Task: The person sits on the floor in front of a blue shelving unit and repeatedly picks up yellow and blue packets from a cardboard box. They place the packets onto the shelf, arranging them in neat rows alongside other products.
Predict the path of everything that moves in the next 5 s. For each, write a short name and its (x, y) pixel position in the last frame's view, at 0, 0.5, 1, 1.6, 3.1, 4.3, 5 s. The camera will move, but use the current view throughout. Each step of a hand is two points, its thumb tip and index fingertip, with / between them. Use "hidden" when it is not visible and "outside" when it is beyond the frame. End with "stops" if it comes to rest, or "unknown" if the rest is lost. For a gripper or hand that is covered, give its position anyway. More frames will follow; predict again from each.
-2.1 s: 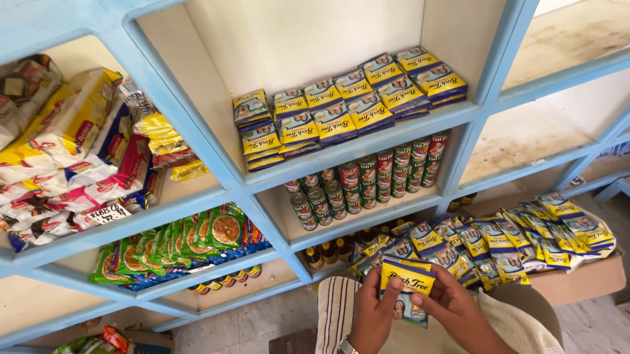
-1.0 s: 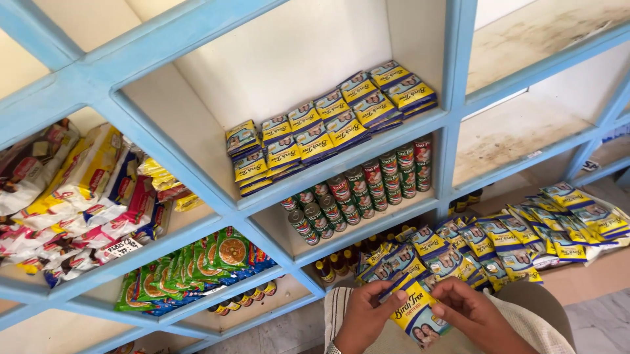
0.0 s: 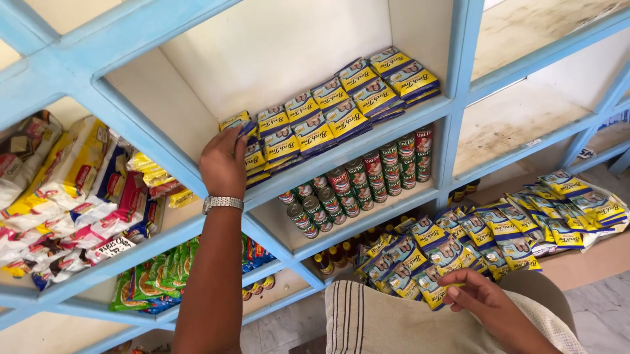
yellow and blue Birch Tree packet: (239, 133) (241, 140) (239, 149) (236, 144) (246, 131) hidden (240, 138)
yellow and blue Birch Tree packet: hidden hidden hidden hidden hidden (451, 247) (457, 231)
left hand: (245, 137)/(239, 125) (263, 155)/(251, 137) (259, 157)/(246, 140) (259, 160)/(239, 141) (257, 150)/(228, 126) (390, 290)/(394, 275) (395, 285)/(394, 273)
right hand: (451, 289)/(444, 282) (412, 248)/(408, 239) (278, 151)/(263, 137) (262, 162)/(248, 144) (294, 186)/(271, 166) (448, 256)/(462, 238) (454, 235)/(459, 227)

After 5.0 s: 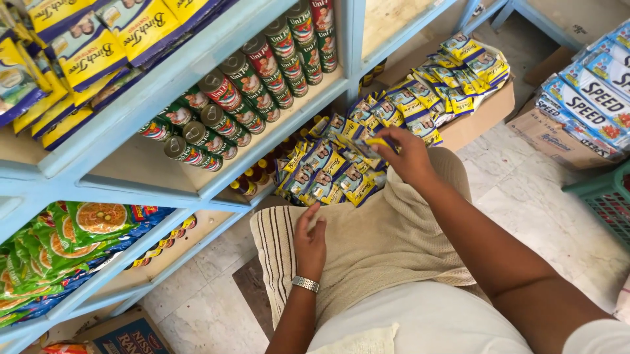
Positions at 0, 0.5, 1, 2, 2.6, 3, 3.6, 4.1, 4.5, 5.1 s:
yellow and blue Birch Tree packet: (376, 146) (332, 213) (311, 212) (342, 200) (349, 212) (343, 232) (355, 237) (357, 242) (355, 242) (350, 231)
left hand: (323, 219)/(320, 205) (309, 210)/(320, 202) (289, 215)/(291, 203) (301, 223)/(305, 215) (327, 225)/(323, 221) (364, 243)/(337, 218) (345, 232)/(345, 216) (332, 227)/(344, 224) (323, 225)/(339, 225) (315, 218)/(330, 215)
right hand: (374, 150)/(378, 140) (353, 256)/(341, 248) (358, 243)/(336, 223) (398, 180)/(393, 162) (380, 203)/(380, 195) (359, 228)/(357, 215) (360, 229)/(351, 212) (356, 234)/(352, 224) (355, 230)/(353, 223) (360, 224)/(351, 207)

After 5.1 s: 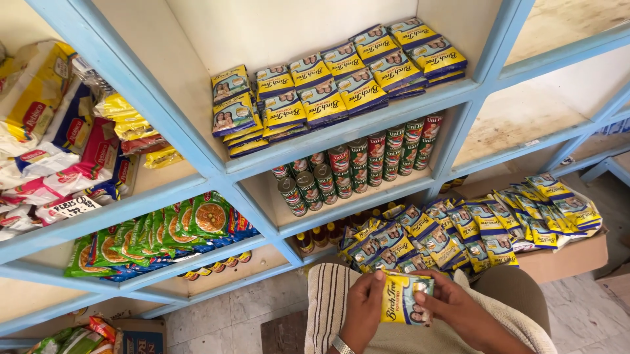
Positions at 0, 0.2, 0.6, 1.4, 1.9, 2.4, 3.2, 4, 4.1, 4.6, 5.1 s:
yellow and blue Birch Tree packet: (406, 299) (417, 293) (430, 298) (426, 295) (428, 296) (428, 292) (421, 204) (325, 99) (324, 99) (321, 99) (324, 109)
left hand: (380, 273)/(390, 277) (324, 222)/(324, 215) (239, 145)/(239, 147) (234, 145)/(233, 149) (234, 146)/(233, 148) (241, 147)/(242, 151) (409, 212)/(405, 195) (297, 108)/(301, 106) (297, 110)/(305, 109) (307, 111)/(313, 107) (318, 131)/(315, 120)
right hand: (417, 295)/(409, 279) (433, 288)/(425, 277) (446, 291)/(438, 280) (443, 288)/(434, 279) (443, 289)/(435, 279) (445, 285)/(437, 273) (450, 220)/(447, 197) (360, 86)/(360, 78) (355, 74)/(356, 69) (341, 100)/(353, 73) (345, 125)/(351, 100)

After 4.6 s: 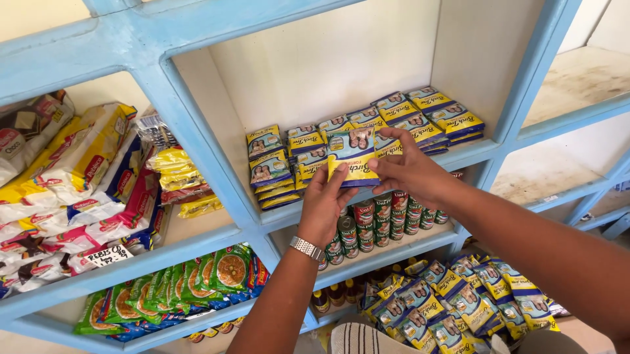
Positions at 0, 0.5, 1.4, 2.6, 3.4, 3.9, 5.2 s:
yellow and blue Birch Tree packet: (352, 157) (355, 166) (362, 157) (271, 130) (260, 136) (253, 140) (261, 127)
left hand: (341, 168)/(344, 163) (349, 185)/(345, 174) (349, 172)/(338, 156) (309, 176)/(281, 157) (308, 175)/(278, 158) (305, 175)/(276, 156) (303, 175)/(281, 152)
right hand: (372, 160)/(381, 136) (375, 180)/(379, 159) (392, 170)/(391, 153) (285, 131)/(284, 122) (271, 136)/(263, 127) (250, 140)/(244, 130) (255, 117)/(252, 106)

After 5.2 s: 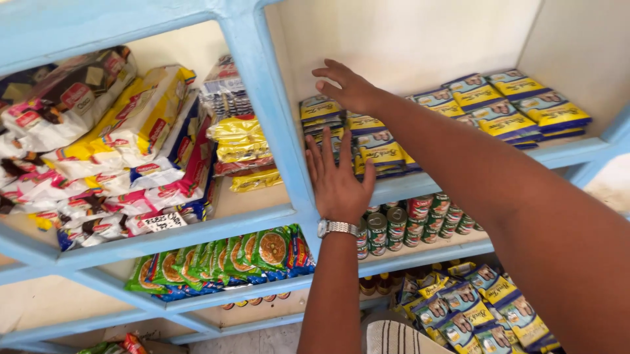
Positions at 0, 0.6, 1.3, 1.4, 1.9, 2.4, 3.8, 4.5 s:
yellow and blue Birch Tree packet: hidden hidden (529, 316) (529, 316) (521, 318) (538, 325) outside outside
left hand: (368, 161)/(346, 131) (354, 160)/(339, 123) (349, 165)/(339, 147) (353, 167)/(344, 143) (366, 166)/(360, 134) (364, 166)/(356, 127) outside outside
right hand: (318, 87)/(314, 74) outside (545, 320)/(547, 304) (527, 317)/(535, 298) (518, 318)/(534, 310) (534, 321)/(537, 320) outside outside

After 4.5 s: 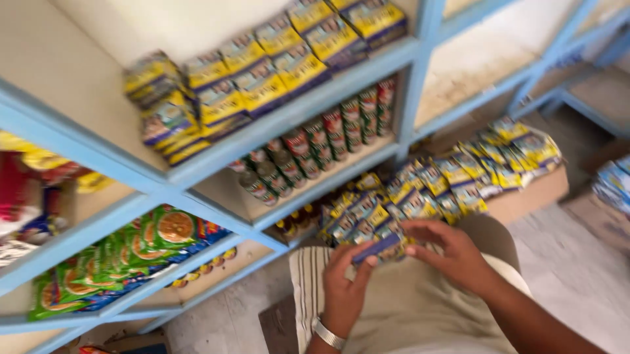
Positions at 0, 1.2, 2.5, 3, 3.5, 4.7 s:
yellow and blue Birch Tree packet: (380, 248) (404, 254) (421, 258) (420, 272) (413, 276) (391, 248)
left hand: (375, 259)/(371, 246) (391, 269)/(393, 254) (403, 260)/(400, 246) (405, 265)/(403, 261) (404, 264)/(400, 261) (368, 254)/(370, 245)
right hand: (410, 253)/(405, 228) (422, 235)/(415, 228) (418, 246)/(421, 246) (421, 246)/(422, 247) (411, 254)/(413, 256) (417, 244)/(407, 227)

